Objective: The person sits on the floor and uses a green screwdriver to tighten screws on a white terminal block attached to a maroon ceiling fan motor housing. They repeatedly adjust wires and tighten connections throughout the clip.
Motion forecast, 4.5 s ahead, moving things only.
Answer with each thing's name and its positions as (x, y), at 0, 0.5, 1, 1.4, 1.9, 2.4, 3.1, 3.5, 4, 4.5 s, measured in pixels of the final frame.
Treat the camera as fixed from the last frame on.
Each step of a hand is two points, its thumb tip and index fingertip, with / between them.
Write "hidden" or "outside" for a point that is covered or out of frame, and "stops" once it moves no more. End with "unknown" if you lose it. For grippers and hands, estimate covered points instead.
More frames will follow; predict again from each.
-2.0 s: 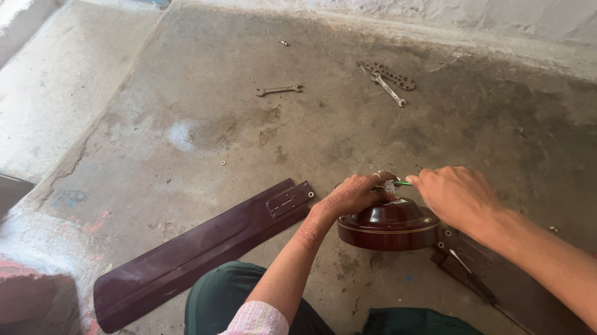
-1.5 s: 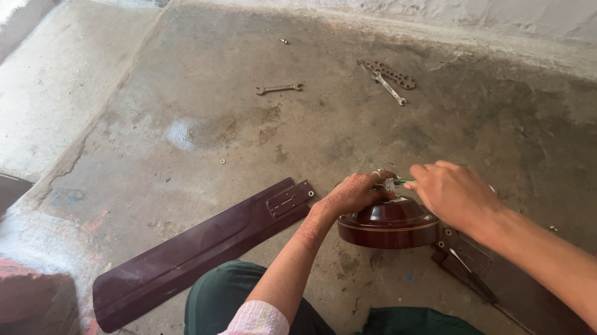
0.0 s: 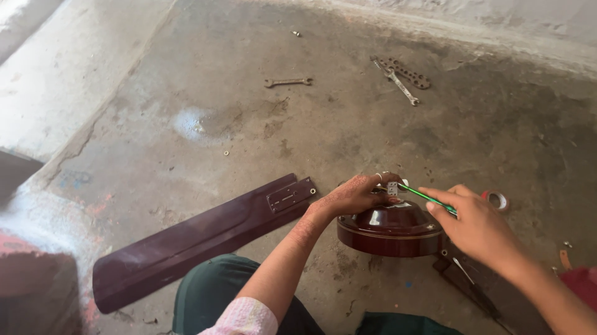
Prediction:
green screwdriver: (434, 200) (421, 193) (409, 187) (409, 186) (412, 192) (406, 192) (402, 187) (428, 194) (418, 190) (414, 190)
right hand: (429, 206)/(427, 190) (428, 205)/(420, 187) (437, 202)/(421, 185) (427, 191)/(420, 187) (419, 192)/(427, 193) (417, 194)/(426, 202) (426, 193)/(425, 193) (412, 190)/(417, 195) (430, 192)/(426, 185) (422, 197)/(427, 197)

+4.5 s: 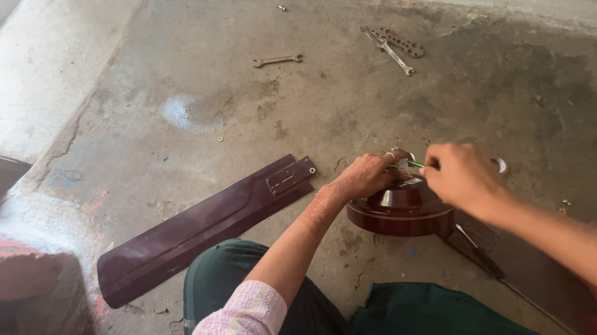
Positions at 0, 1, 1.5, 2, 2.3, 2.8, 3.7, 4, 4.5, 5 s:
green screwdriver: (421, 166) (417, 176) (430, 189) (438, 173) (439, 167) (429, 166) (421, 167) (414, 167) (416, 169) (425, 180)
left hand: (406, 176)/(408, 156) (407, 182)/(410, 160) (401, 182)/(412, 161) (398, 179)/(404, 156) (396, 178)/(401, 153) (397, 176)/(401, 152) (400, 179)/(400, 153) (401, 179)/(394, 159) (404, 180)/(403, 160) (398, 183)/(397, 162)
right hand: (429, 172)/(434, 172) (428, 172)/(429, 177) (425, 180)/(417, 193) (445, 181)/(443, 166) (448, 174)/(442, 162) (445, 173)/(436, 163) (444, 183)/(431, 163) (436, 184)/(427, 166) (428, 176)/(431, 182) (428, 171)/(418, 185)

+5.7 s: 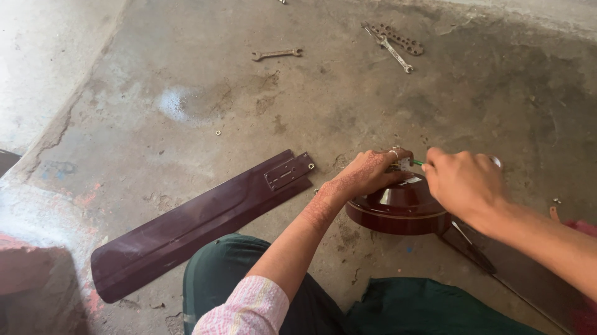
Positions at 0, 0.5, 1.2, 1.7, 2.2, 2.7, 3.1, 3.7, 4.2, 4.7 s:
green screwdriver: (420, 163) (424, 177) (423, 171) (426, 174) (424, 173) (437, 177) (433, 176) (414, 168) (410, 171) (416, 170)
right hand: (429, 167)/(433, 164) (431, 182)/(429, 187) (433, 185)/(426, 169) (431, 186)/(428, 171) (441, 188)/(430, 172) (443, 188)/(430, 169) (443, 188)/(428, 170) (432, 182)/(426, 167) (439, 182)/(437, 178) (422, 171)/(423, 178)

